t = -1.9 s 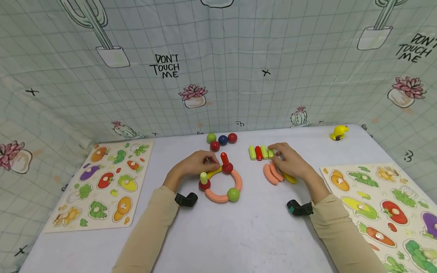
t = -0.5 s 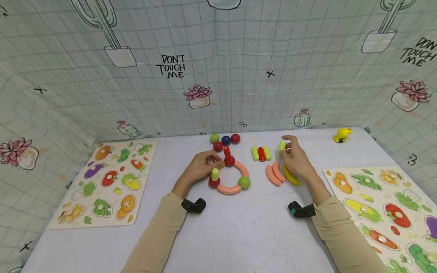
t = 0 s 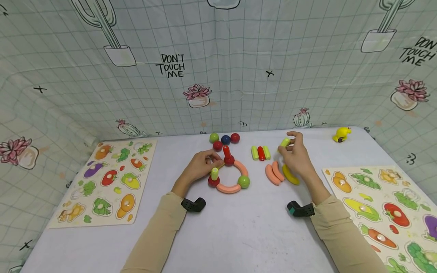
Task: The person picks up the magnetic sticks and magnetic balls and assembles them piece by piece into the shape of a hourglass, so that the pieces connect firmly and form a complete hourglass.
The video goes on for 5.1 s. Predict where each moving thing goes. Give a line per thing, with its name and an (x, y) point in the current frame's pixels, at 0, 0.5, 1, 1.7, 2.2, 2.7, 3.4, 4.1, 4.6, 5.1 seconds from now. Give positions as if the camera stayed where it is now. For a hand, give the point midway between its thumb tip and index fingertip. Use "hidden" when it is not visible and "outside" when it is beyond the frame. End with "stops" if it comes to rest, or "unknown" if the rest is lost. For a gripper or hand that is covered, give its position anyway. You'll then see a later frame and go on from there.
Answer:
light green magnetic stick: (285, 143) (281, 145) (271, 148) (261, 156) (258, 160) (252, 164) (247, 168) (246, 170) stops
right hand: (284, 140) (277, 144) (269, 147) (259, 155) (256, 158) (252, 162) (247, 167) stops

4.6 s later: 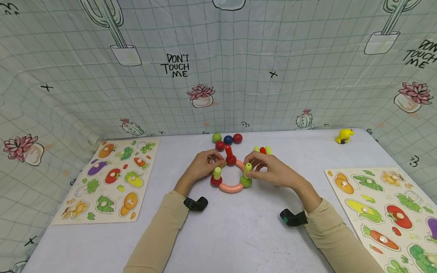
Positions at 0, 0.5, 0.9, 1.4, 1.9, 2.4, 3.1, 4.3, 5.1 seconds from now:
red magnetic ball: (238, 138) (238, 138) (238, 138) (238, 138) (238, 138) (236, 137) (240, 141) (243, 147) (247, 149)
right hand: (247, 170) (249, 169) (251, 159) (249, 146) (244, 141) (238, 139) (238, 143) (242, 146) (246, 148)

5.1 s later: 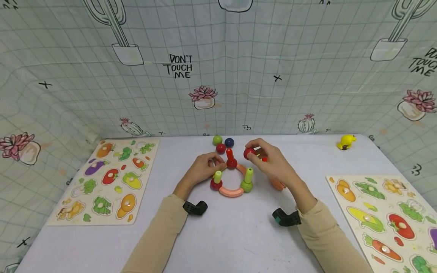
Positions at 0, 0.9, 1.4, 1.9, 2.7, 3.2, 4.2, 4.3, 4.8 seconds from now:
light green magnetic stick: (249, 175) (249, 175) (247, 175) (247, 175) (245, 175) (242, 174) stops
red magnetic ball: (249, 153) (249, 163) (250, 163) (249, 162) (243, 162) (238, 162) (233, 164) stops
left hand: (226, 165) (226, 164) (224, 161) (220, 167) (223, 174) (225, 172) (226, 167) (225, 162) (233, 154)
right hand: (248, 152) (248, 162) (249, 169) (249, 179) (245, 179) (243, 180) stops

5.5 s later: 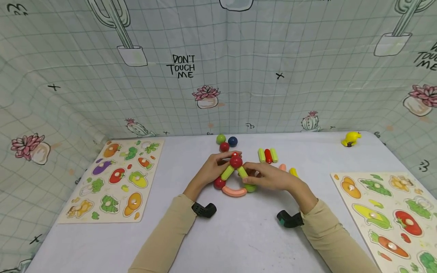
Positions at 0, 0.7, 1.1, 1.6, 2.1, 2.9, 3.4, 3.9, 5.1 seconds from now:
left hand: (239, 158) (239, 160) (239, 161) (239, 162) (239, 163) (238, 163) (238, 161) (236, 155) (235, 166)
right hand: (243, 178) (244, 179) (245, 179) (245, 180) (246, 180) (246, 180) (246, 179) (259, 165) (272, 152)

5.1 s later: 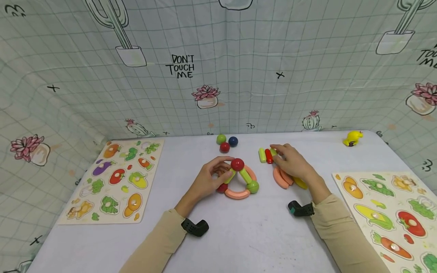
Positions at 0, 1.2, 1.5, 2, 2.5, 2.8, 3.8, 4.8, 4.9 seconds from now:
light green magnetic stick: (274, 152) (280, 154) (280, 153) (277, 150) (271, 147) (265, 146) (252, 150) (249, 153) (248, 153)
right hand: (273, 152) (279, 152) (279, 150) (276, 147) (271, 144) (266, 144) (255, 148) (252, 151) (252, 150)

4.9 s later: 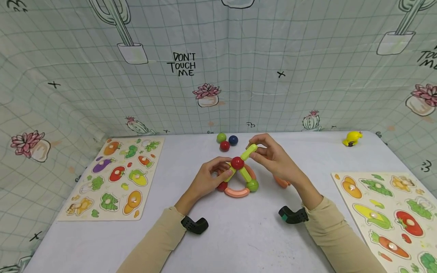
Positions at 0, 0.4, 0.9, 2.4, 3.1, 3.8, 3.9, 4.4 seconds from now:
light green magnetic stick: (249, 152) (249, 152) (249, 152) (241, 149) (240, 150) (238, 148) stops
right hand: (252, 149) (255, 145) (263, 141) (269, 151) (268, 153) (271, 153) stops

